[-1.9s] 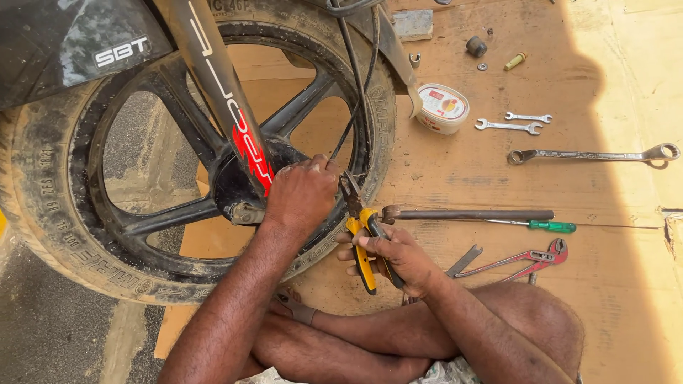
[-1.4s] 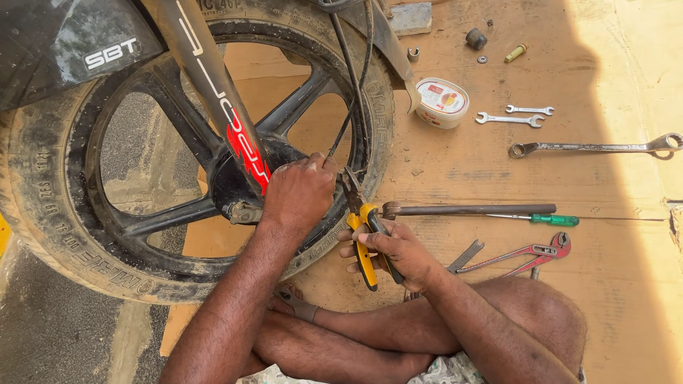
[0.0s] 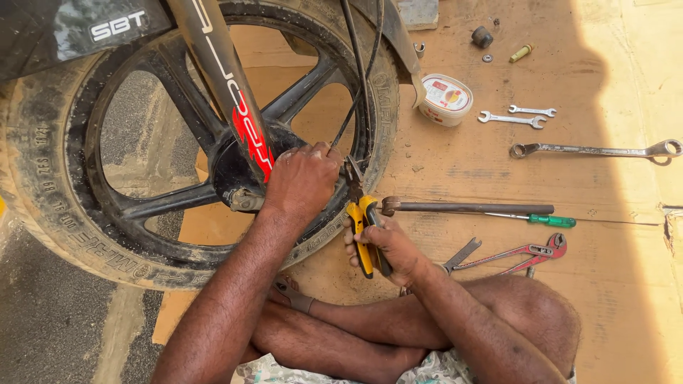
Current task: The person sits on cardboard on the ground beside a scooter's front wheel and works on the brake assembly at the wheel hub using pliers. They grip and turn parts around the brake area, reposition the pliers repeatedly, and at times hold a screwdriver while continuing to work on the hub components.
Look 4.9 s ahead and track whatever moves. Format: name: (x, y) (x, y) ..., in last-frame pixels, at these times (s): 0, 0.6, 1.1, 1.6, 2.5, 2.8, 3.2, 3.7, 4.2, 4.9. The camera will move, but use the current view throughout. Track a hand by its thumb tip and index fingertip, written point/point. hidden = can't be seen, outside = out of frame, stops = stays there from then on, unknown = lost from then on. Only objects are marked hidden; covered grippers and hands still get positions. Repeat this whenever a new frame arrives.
yellow and black combination pliers: (361, 209) (372, 194) (365, 195) (369, 190) (371, 215) (369, 214) (371, 201) (373, 218) (370, 194) (378, 199)
right hand: (359, 233)/(347, 222) (357, 229)/(361, 224) (357, 241)/(345, 231) (349, 238)/(343, 227) (375, 244)/(372, 228) (367, 244)/(366, 231) (360, 229)/(363, 219) (368, 254)/(368, 239) (357, 222)/(363, 211) (371, 221)/(382, 217)

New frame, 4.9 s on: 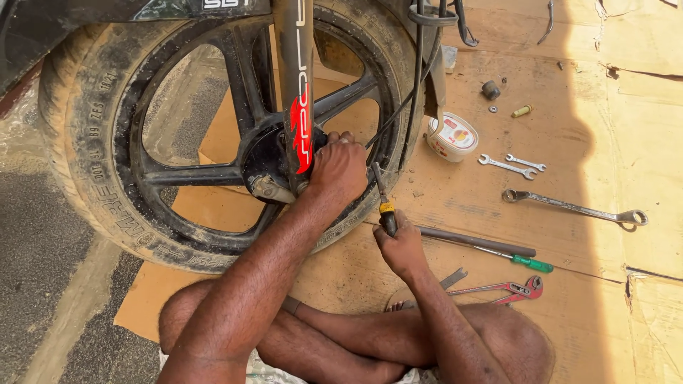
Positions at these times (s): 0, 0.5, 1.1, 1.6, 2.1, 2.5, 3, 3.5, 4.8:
yellow and black combination pliers: (386, 207) (385, 214) (390, 209) (379, 203) (388, 202) (378, 209) (378, 213) (371, 218) (378, 207)
right hand: (377, 226)/(387, 224) (377, 239)/(374, 232) (384, 232)/(396, 225) (375, 230)/(363, 220) (375, 228)/(382, 221) (371, 225)/(377, 218) (366, 236)/(363, 218) (364, 243)/(363, 225) (381, 213)/(365, 220)

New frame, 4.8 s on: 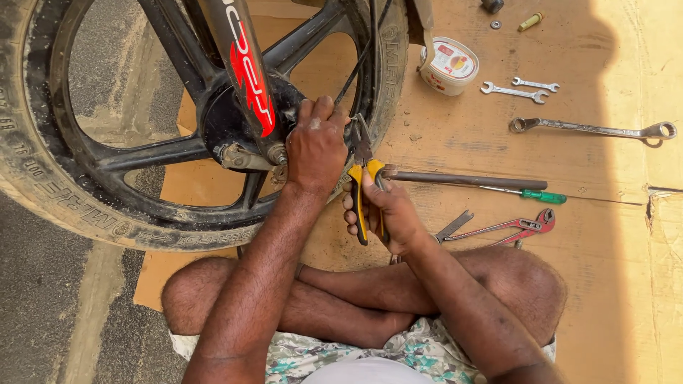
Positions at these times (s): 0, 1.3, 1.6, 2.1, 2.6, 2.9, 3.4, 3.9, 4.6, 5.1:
yellow and black combination pliers: (366, 172) (373, 180) (367, 160) (371, 173) (370, 179) (370, 180) (369, 184) (383, 165) (383, 167) (393, 160)
left hand: (334, 129)/(339, 117) (333, 129)/(339, 121) (332, 131)/(339, 125) (333, 130)/(337, 118) (332, 132)/(338, 119) (335, 130)/(338, 119) (328, 141)/(342, 120) stops
right hand: (369, 178)/(353, 188) (356, 187)/(361, 190) (346, 189)/(349, 190) (362, 193)/(359, 177) (359, 201)/(358, 189) (359, 197)/(359, 193) (366, 197)/(352, 196) (381, 179)/(398, 157) (362, 192)/(367, 187) (355, 205)/(356, 210)

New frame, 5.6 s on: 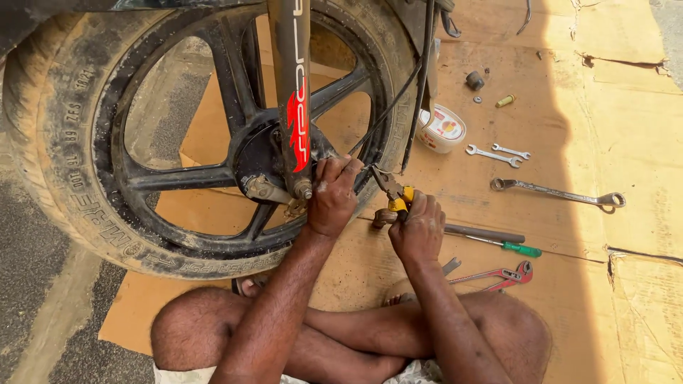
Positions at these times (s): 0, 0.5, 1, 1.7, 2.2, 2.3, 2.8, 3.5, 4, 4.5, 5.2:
yellow and black combination pliers: (399, 199) (387, 221) (375, 214) (375, 201) (382, 202) (383, 204) (384, 200) (382, 200) (383, 192) (390, 191) (393, 196)
red water pump pliers: (501, 276) (501, 276) (501, 276) (501, 276) (501, 276) (501, 276) (501, 276) (502, 283) (484, 269) (402, 267) (334, 267)
left hand: (343, 176)/(357, 160) (343, 179)/(359, 163) (345, 177)/(361, 161) (347, 180)/(364, 162) (343, 177)/(363, 159) (345, 179)/(365, 161) (396, 264)/(400, 251) (465, 278)/(465, 271) (440, 286)/(442, 280) (397, 307)/(400, 296) (345, 345)/(354, 334)
right hand: (370, 228)/(371, 234) (374, 239)/(376, 241) (368, 228)/(364, 222) (370, 212)/(362, 216) (380, 212)/(374, 219) (376, 215)/(379, 212) (377, 217)/(391, 202) (381, 214)/(388, 204) (377, 213)/(386, 211) (392, 205)/(384, 208) (402, 204)/(385, 201)

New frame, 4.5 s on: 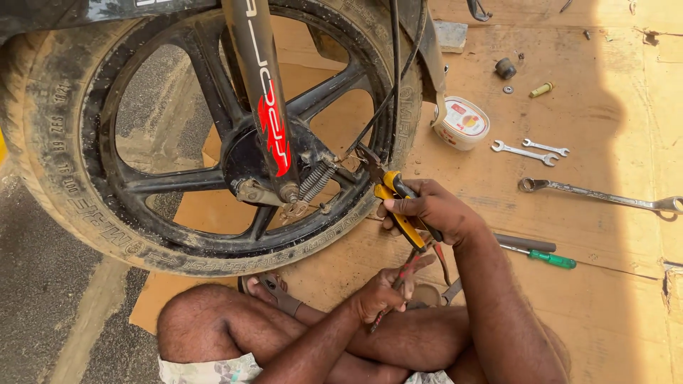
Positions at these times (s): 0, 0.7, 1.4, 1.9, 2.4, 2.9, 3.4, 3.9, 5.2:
yellow and black combination pliers: (388, 187) (392, 192) (393, 198) (390, 200) (389, 200) (388, 199) (388, 199) (388, 198) (393, 208)
red water pump pliers: (409, 267) (319, 266) (339, 268) (347, 243) (351, 235) (350, 231) (348, 229) (350, 226) (365, 199)
left hand: (402, 307)/(405, 297) (328, 345)/(339, 334) (347, 292)/(362, 260) (354, 259)/(351, 231) (356, 250)/(348, 251) (352, 251)/(345, 244) (355, 248)/(351, 224) (355, 247)/(353, 233) (372, 218)/(369, 229)
right hand: (388, 202)/(384, 205) (399, 201)/(385, 197) (392, 216)/(387, 206) (386, 221)/(387, 213) (383, 222)/(386, 214) (383, 221)/(386, 213) (383, 220)/(385, 213) (383, 219)/(387, 213) (385, 227)/(386, 211)

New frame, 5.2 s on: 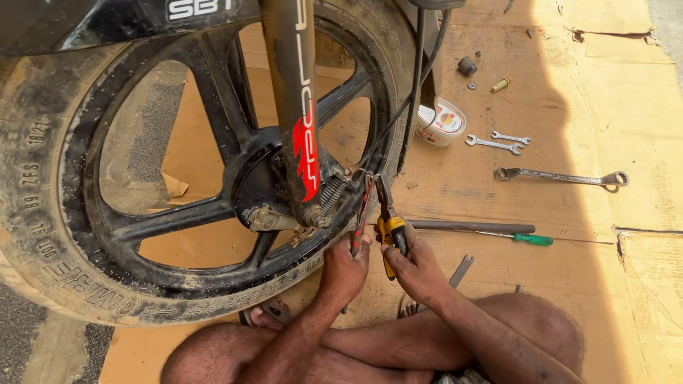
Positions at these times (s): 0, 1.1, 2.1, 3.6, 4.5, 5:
yellow and black combination pliers: (390, 225) (396, 252) (398, 253) (391, 254) (380, 246) (385, 246)
red water pump pliers: (361, 219) (359, 231) (359, 244) (360, 311) stops
left hand: (368, 238)/(364, 248) (362, 246)/(358, 248) (360, 251)/(359, 252) (330, 343)/(318, 348) (359, 194)/(374, 176) (361, 193)/(361, 188)
right hand: (384, 246)/(381, 229) (390, 262)/(381, 260) (403, 233)/(408, 230) (385, 275)/(377, 255) (372, 268)/(367, 248) (379, 264)/(370, 246)

